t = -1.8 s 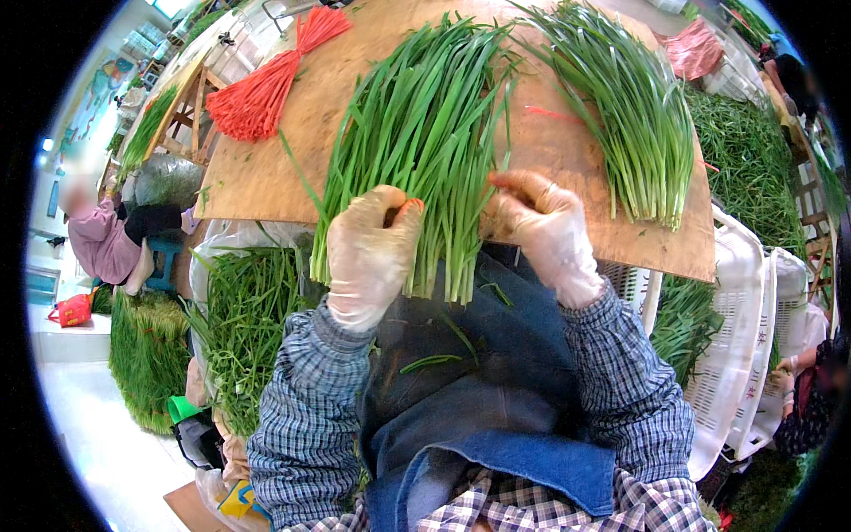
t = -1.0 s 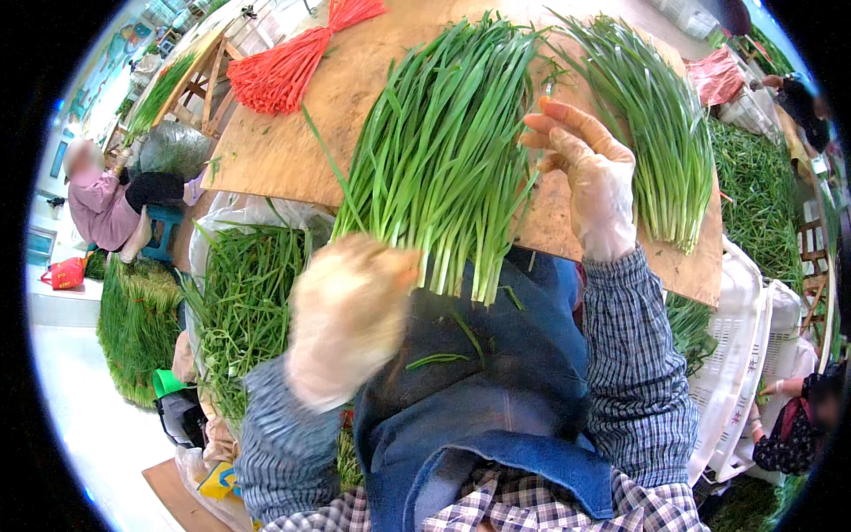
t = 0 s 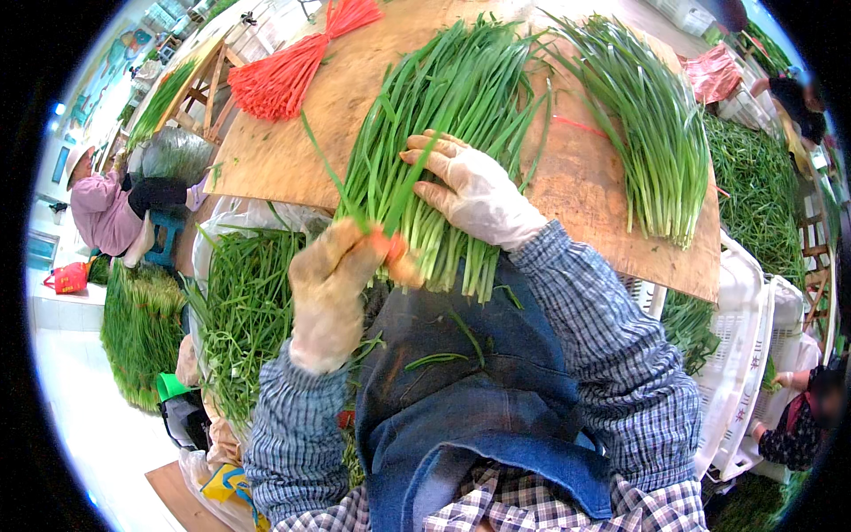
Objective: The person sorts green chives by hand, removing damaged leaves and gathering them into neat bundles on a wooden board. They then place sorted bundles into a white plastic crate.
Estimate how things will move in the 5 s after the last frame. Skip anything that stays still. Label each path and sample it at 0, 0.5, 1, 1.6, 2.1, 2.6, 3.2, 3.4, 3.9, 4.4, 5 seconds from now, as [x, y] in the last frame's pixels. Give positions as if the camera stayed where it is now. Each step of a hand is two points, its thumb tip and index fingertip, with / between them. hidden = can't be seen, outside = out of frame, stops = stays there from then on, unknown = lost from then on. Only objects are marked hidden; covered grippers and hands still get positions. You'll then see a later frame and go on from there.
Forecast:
left hand: [369, 238]/[383, 245] [327, 314]/[325, 292] [500, 241]/[482, 200] [471, 208]/[460, 206] [447, 203]/[455, 192] [471, 193]/[456, 199] [466, 216]/[461, 222] [442, 257]/[443, 263] [263, 353]/[256, 337] [470, 262]/[455, 257] [329, 320]/[324, 318]
right hand: [421, 186]/[412, 157] [562, 205]/[551, 194] [475, 264]/[474, 245] [468, 263]/[472, 242] [486, 249]/[484, 241] [505, 243]/[495, 233] [493, 182]/[492, 150] [453, 187]/[452, 155] [472, 174]/[467, 138] [500, 201]/[496, 187] [490, 238]/[485, 243]

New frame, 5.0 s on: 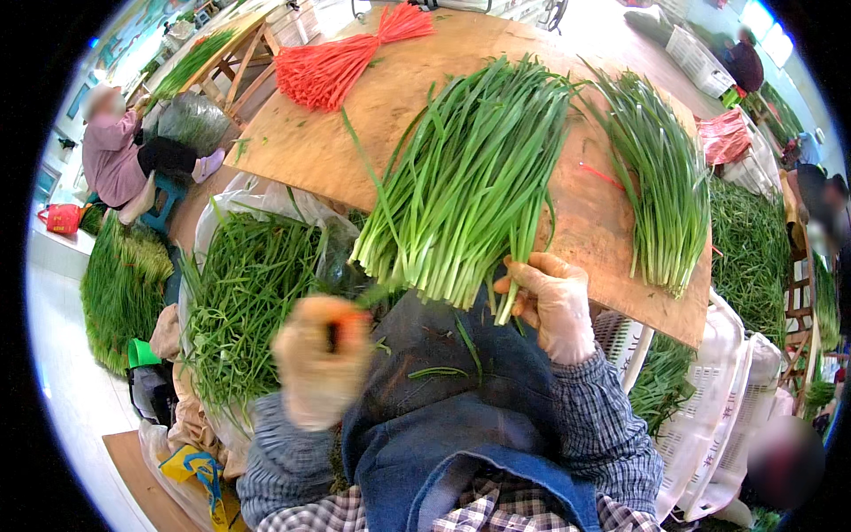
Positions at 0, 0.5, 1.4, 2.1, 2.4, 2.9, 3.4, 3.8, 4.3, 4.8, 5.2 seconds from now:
large bunch of green chives: [468, 184] [468, 184] [468, 184] [468, 184] [468, 184] [468, 184] [468, 184] [468, 184] [468, 184] [492, 180] [510, 217]
left hand: [356, 315]/[353, 312] [360, 229]/[353, 220] [443, 250]/[434, 188] [435, 268]/[445, 201] [443, 257]/[441, 240] [281, 259]/[278, 279] [458, 276]/[463, 263] [450, 307]/[449, 294] [281, 291]/[281, 282] [433, 242]/[420, 241] [469, 299]/[461, 306]
right hand: [517, 264]/[510, 267] [439, 183]/[441, 144] [511, 227]/[492, 178] [516, 235]/[493, 199] [510, 233]/[489, 199] [512, 232]/[492, 200] [512, 234]/[487, 200] [502, 234]/[473, 203] [604, 259]/[590, 254] [482, 245]/[468, 237] [496, 311]/[483, 290]

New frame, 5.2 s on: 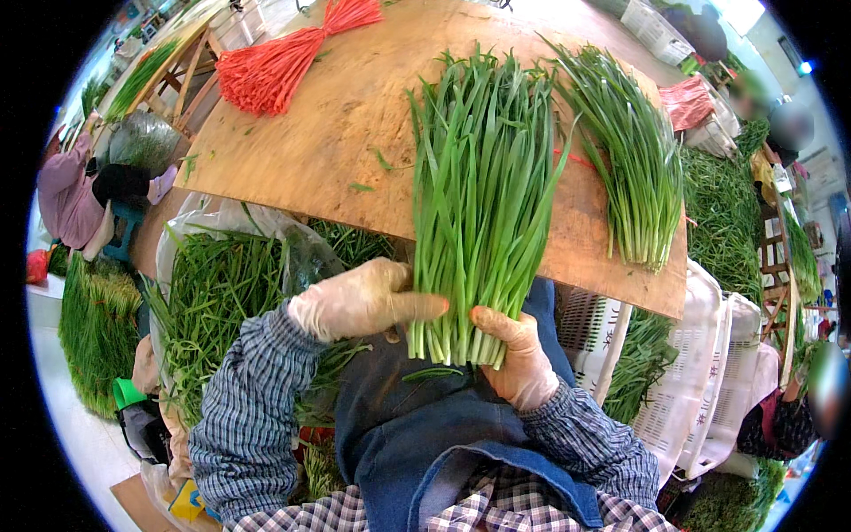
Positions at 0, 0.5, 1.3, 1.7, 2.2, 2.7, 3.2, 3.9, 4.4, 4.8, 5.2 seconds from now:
large bunch of green chives: [481, 210] [496, 204] [501, 190] [492, 187] [495, 186] [492, 187] [465, 228] [465, 227] [464, 223] [470, 233] [490, 239]
left hand: [449, 304]/[440, 308] [500, 280]/[469, 301] [417, 169]/[408, 176] [432, 136]/[431, 101] [419, 125]/[421, 110] [378, 306]/[366, 285] [467, 350]/[461, 314] [483, 336]/[465, 296] [485, 338]/[459, 296] [482, 333]/[468, 305] [514, 329]/[503, 303]
right hand: [478, 312]/[460, 288] [476, 315]/[456, 299] [474, 352]/[467, 329] [466, 360]/[469, 329] [470, 359]/[471, 326] [470, 352]/[465, 336] [448, 408]/[443, 378] [483, 383]/[473, 344] [481, 309]/[484, 280] [478, 402]/[468, 361] [494, 403]/[493, 368]

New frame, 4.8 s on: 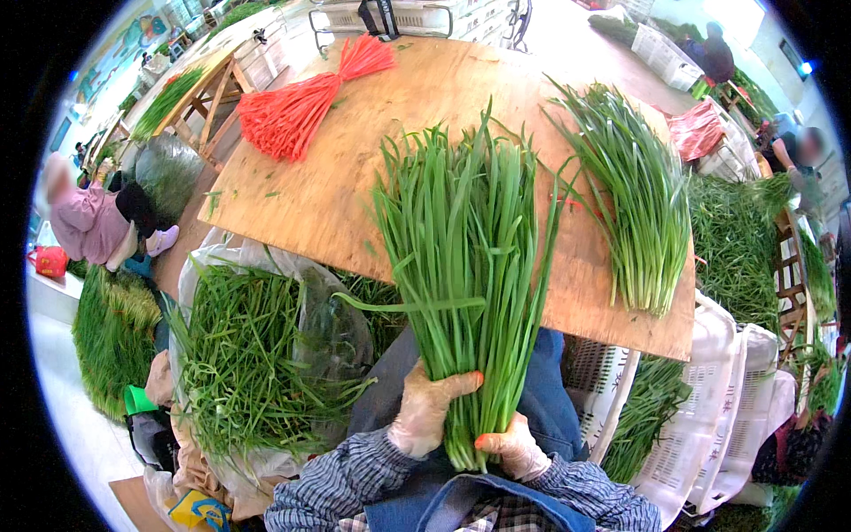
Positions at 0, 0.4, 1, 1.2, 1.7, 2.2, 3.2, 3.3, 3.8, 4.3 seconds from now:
large bunch of green chives: [468, 286] [485, 288] [522, 301] [521, 301] [525, 303] [534, 296] [539, 295] [543, 296] [548, 300] [528, 302]
left hand: [480, 378]/[469, 351] [512, 375]/[504, 349] [423, 299]/[434, 287] [413, 208]/[424, 197] [415, 239]/[420, 217] [421, 240]/[423, 211] [445, 258]/[437, 240] [441, 243]/[436, 229] [480, 225]/[469, 198] [421, 223]/[420, 204]
right hand: [474, 442]/[469, 402] [491, 443]/[493, 410] [558, 437]/[569, 394] [557, 445]/[565, 397] stops

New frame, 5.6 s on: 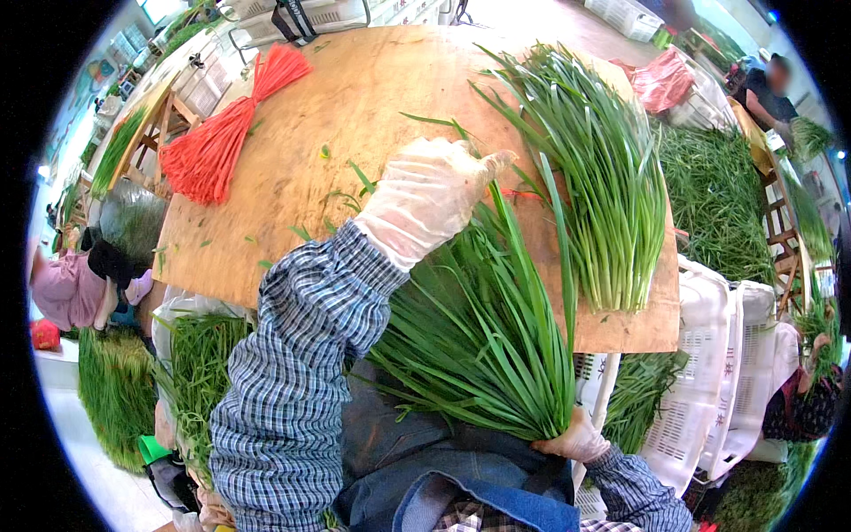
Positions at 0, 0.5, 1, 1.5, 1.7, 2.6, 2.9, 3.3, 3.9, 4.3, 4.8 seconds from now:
large bunch of green chives: [485, 319] [479, 313] [483, 318] [479, 320] [484, 319] [500, 304] [508, 305] [513, 314] [500, 316] [524, 319] [524, 324]
left hand: [474, 188]/[502, 157] [437, 161]/[433, 158] [453, 182]/[445, 182] [448, 182]/[472, 150] [461, 198]/[469, 179] [485, 429]/[478, 370] [499, 381]/[496, 311] [444, 352]/[417, 307] [278, 337]/[263, 312] [326, 399]/[333, 393] [504, 474]/[515, 434]
right hand: [534, 448]/[541, 397] [535, 446]/[542, 395] [534, 446]/[543, 395] [534, 446]/[541, 400] [536, 447]/[543, 397] [543, 475]/[539, 424] [542, 476]/[541, 423] [543, 474]/[542, 423] [559, 477]/[541, 441] [574, 483]/[538, 457] [569, 484]/[533, 450]

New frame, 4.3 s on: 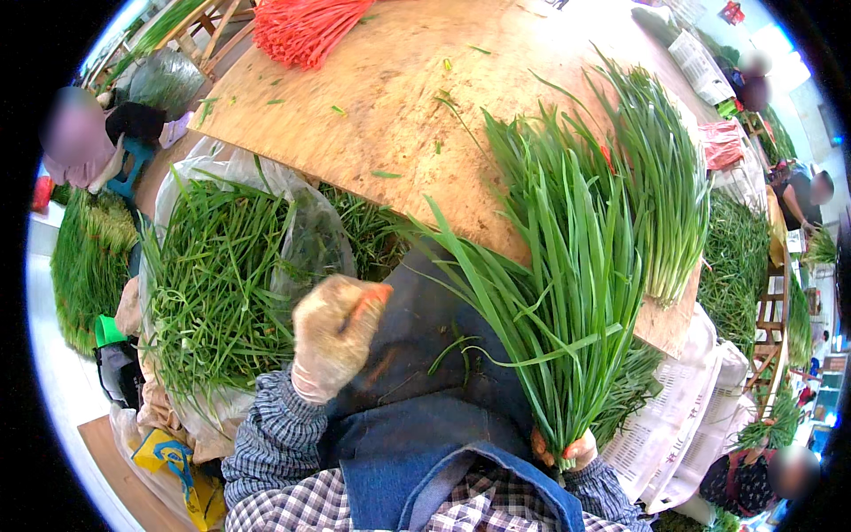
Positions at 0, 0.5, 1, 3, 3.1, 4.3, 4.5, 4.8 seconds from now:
large bunch of green chives: [565, 286] [568, 289] [572, 290] [658, 144] [673, 147] hidden hidden hidden
left hand: [375, 298]/[380, 295] [528, 426]/[532, 392] [414, 272]/[408, 254] [394, 219]/[402, 208] [406, 221]/[412, 209] [383, 267]/[415, 186] [415, 243]/[428, 192] [193, 179]/[207, 168]
right hand: [571, 456]/[540, 424] [570, 455]/[538, 416] [576, 454]/[540, 411] [695, 310]/[587, 212] [700, 313]/[594, 215] outside/[647, 400] outside/[639, 388] outside/[647, 442]

